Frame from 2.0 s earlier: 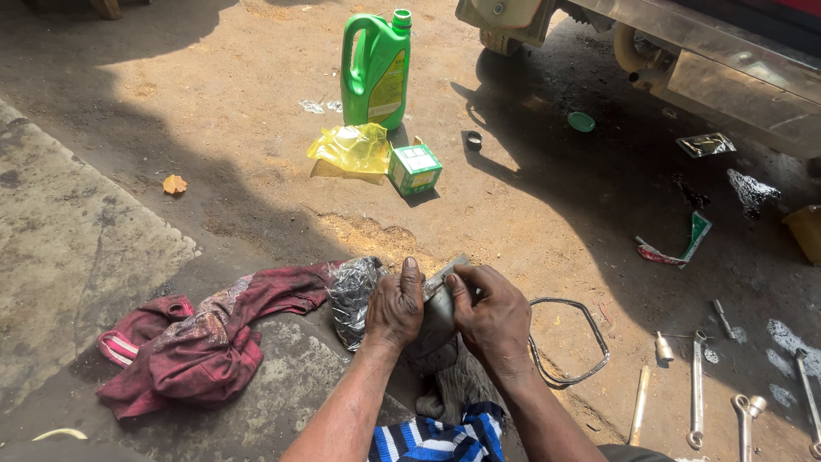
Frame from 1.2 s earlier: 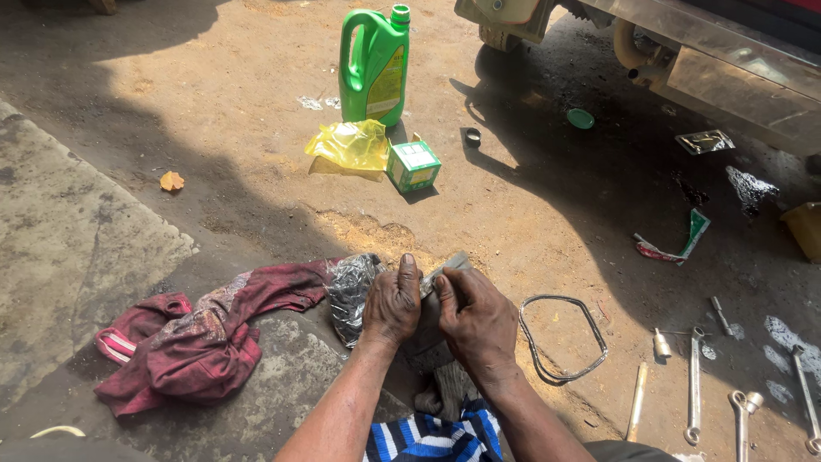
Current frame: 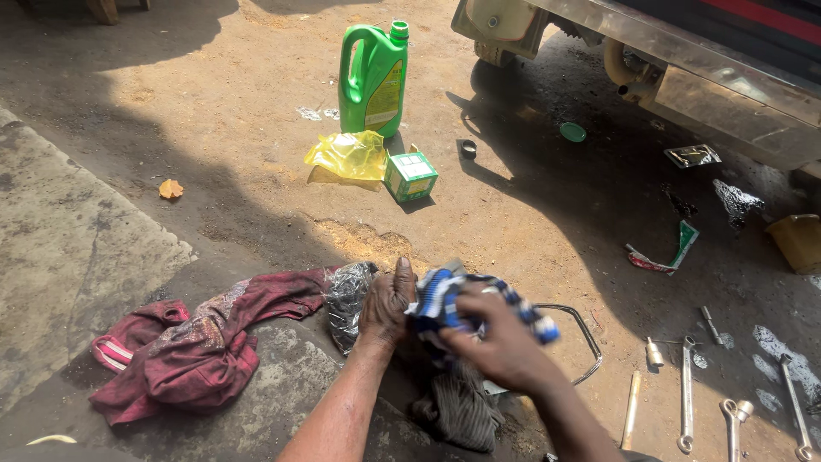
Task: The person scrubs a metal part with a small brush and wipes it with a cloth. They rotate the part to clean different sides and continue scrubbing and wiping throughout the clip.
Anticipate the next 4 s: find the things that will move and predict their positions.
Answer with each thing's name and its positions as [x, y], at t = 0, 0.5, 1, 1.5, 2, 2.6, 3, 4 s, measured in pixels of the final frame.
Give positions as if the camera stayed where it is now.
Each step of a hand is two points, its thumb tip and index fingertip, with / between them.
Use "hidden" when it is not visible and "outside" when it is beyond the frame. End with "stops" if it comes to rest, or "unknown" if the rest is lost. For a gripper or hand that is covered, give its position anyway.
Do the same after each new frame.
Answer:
grey metal engine cover: [421, 327] [441, 316] [436, 319] [439, 348] [425, 338] [404, 337] [432, 322] [399, 332]
blue, white and black striped cloth: [459, 308] [472, 321] [464, 283] [456, 268] [461, 290] [441, 290] [478, 275] [441, 262]
left hand: [400, 257]/[404, 303] [425, 271]/[435, 292] [412, 257]/[414, 300] [444, 276]/[435, 313] [414, 263]/[418, 302] [402, 252]/[407, 290] [414, 255]/[418, 294] [407, 262]/[409, 282]
right hand: [461, 322]/[454, 322] [474, 289]/[479, 290] [459, 267]/[462, 262] [449, 271]/[445, 264] [440, 300]/[447, 283] [415, 318]/[426, 301] [467, 277]/[480, 271] [414, 299]/[427, 275]

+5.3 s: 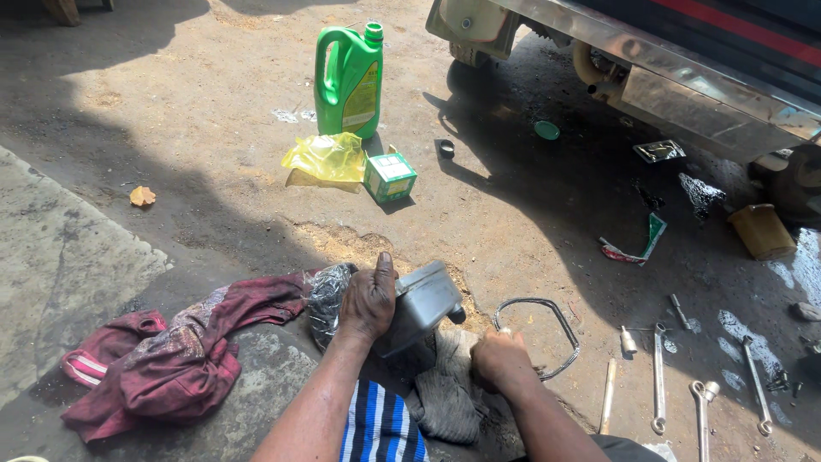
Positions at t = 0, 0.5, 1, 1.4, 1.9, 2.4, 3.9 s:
grey metal engine cover: [416, 308] [408, 299] [409, 300] [408, 297] [405, 298] [405, 297] [399, 295]
flat metal scraper blade: [504, 334] [475, 355] [440, 382] [449, 349] [460, 307] [472, 265] [460, 304]
left hand: [387, 255]/[392, 291] [369, 245]/[378, 288] [370, 244]/[380, 282] [366, 244]/[381, 265] [363, 244]/[375, 278] [356, 250]/[370, 265] [348, 252]/[366, 265]
right hand: [480, 360]/[476, 360] [444, 408]/[458, 385] [436, 396]/[457, 387] [436, 418]/[462, 369] [456, 420]/[480, 422] [475, 278]/[474, 260] [458, 284]/[461, 268]

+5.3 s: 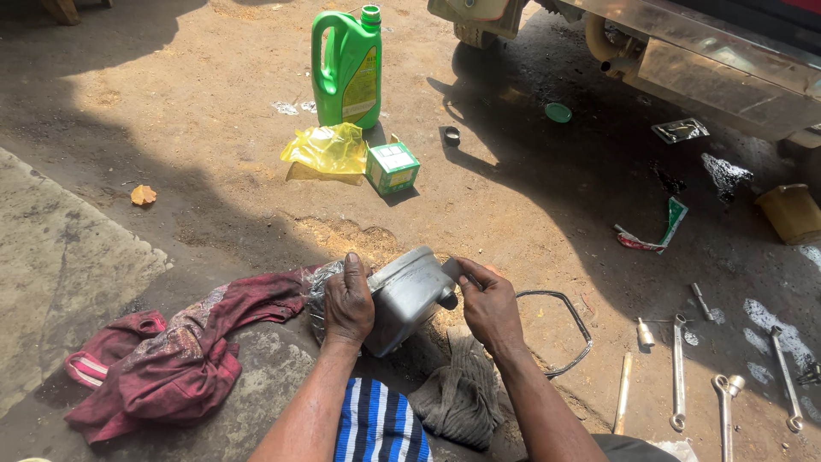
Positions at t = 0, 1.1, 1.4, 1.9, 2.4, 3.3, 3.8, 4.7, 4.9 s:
flat metal scraper blade: [454, 271] [414, 271] [402, 280] [393, 283] [410, 279] [395, 287] stops
left hand: [352, 254]/[365, 281] [366, 254]/[380, 297] [372, 254]/[386, 298] [377, 254]/[391, 297] stops
right hand: [459, 277]/[451, 262] [436, 277]/[434, 256] [421, 290]/[426, 273] [416, 296]/[419, 279] [422, 293]/[427, 281] [419, 292]/[421, 279] stops

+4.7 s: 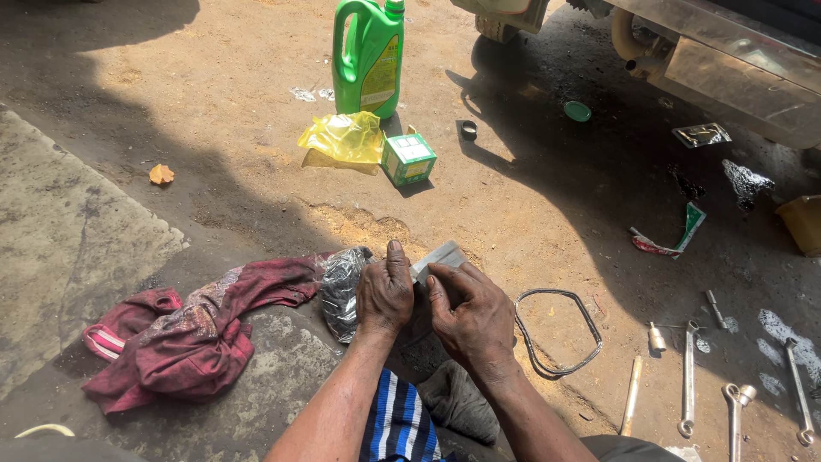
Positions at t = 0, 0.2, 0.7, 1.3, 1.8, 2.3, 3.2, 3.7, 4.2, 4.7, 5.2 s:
grey metal engine cover: [421, 299] [421, 299] [430, 289] [351, 281] [419, 303] [391, 296] [373, 323] [363, 315] [371, 335] [374, 312] [382, 353]
blue, white and black striped cloth: [399, 420] [399, 420] [399, 420] [504, 350] [458, 228] [416, 245] [443, 303] [450, 300] [437, 315] [462, 290] [437, 349]
flat metal scraper blade: [422, 272] [422, 273] [483, 276] [513, 391] stops
left hand: [397, 241]/[407, 286] [398, 241]/[406, 288] [387, 238]/[398, 284] [323, 188]/[312, 262] [357, 218]/[362, 275] [360, 219]/[370, 243] [351, 217]/[362, 271] [343, 214]/[347, 261] [387, 228]/[387, 282] [340, 200]/[345, 252] [410, 241]/[401, 296]
right hand: [432, 281]/[434, 269] [432, 280]/[435, 269] [492, 274]/[492, 274] [512, 280]/[488, 290] [486, 250]/[457, 250] [449, 255]/[443, 220] [451, 317]/[442, 288] [455, 328]/[447, 306] [434, 309]/[430, 289] [460, 316]/[460, 277] [421, 301]/[419, 283]

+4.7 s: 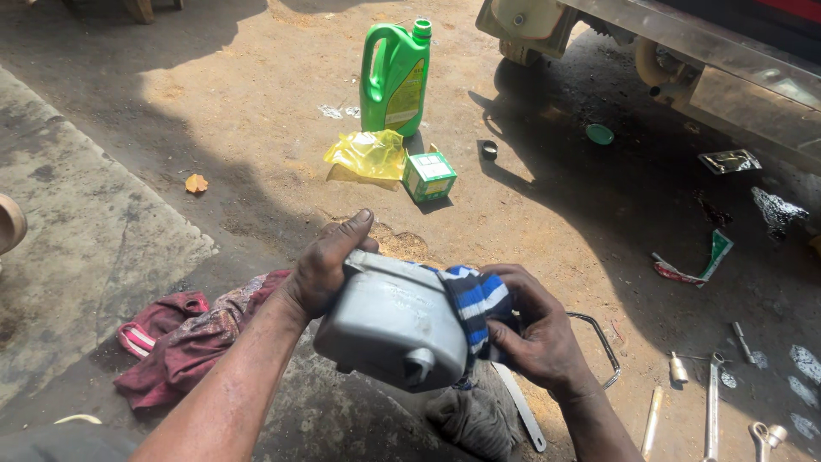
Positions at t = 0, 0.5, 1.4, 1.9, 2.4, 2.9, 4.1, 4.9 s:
grey metal engine cover: [391, 322] [397, 363] [404, 314] [433, 304] [445, 337] [436, 339] [397, 299] [406, 306]
blue, white and black striped cloth: [477, 305] [450, 364] [493, 293] [512, 264] [502, 262] [466, 274] [444, 444] [444, 444]
dirty grey rag: [472, 418] [472, 418] [472, 418] [472, 418] [472, 418] [472, 418] [472, 418] [458, 407]
left hand: [363, 212]/[366, 263] [428, 255]/[417, 308] [352, 216]/[364, 272] [389, 225]/[395, 268] [450, 264]/[428, 312] [444, 264]/[425, 315] [368, 210]/[359, 266] [372, 218]/[368, 272]
right hand: [475, 331]/[476, 292] [437, 315]/[436, 296] [490, 289]/[478, 277] [502, 277]/[481, 283] [509, 268]/[502, 253] [474, 278]/[459, 282] [491, 359]/[518, 376] [464, 386]/[493, 390]

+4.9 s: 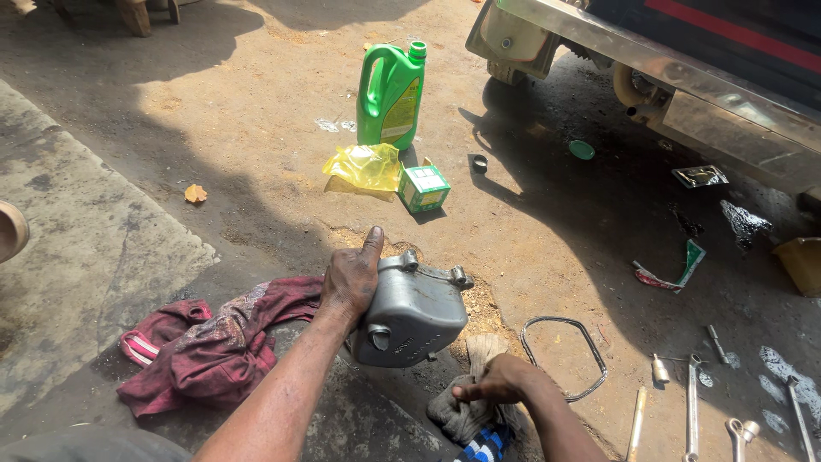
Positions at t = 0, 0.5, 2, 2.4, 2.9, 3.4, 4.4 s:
grey metal engine cover: [410, 312] [389, 264] [435, 341] [431, 339] stops
dirty grey rag: [467, 404] [440, 329] [407, 405] stops
left hand: [377, 228]/[373, 279] [330, 182]/[338, 241] [415, 274]/[408, 320] [414, 274]/[411, 316] [412, 269]/[408, 310] [416, 271]/[410, 313] [414, 274]/[407, 316]
right hand: [463, 390]/[491, 394] [453, 345]/[447, 342] [471, 300]/[461, 286] [465, 302]/[458, 286] [455, 308]/[447, 285] [455, 303]/[443, 290] [462, 299]/[450, 282]

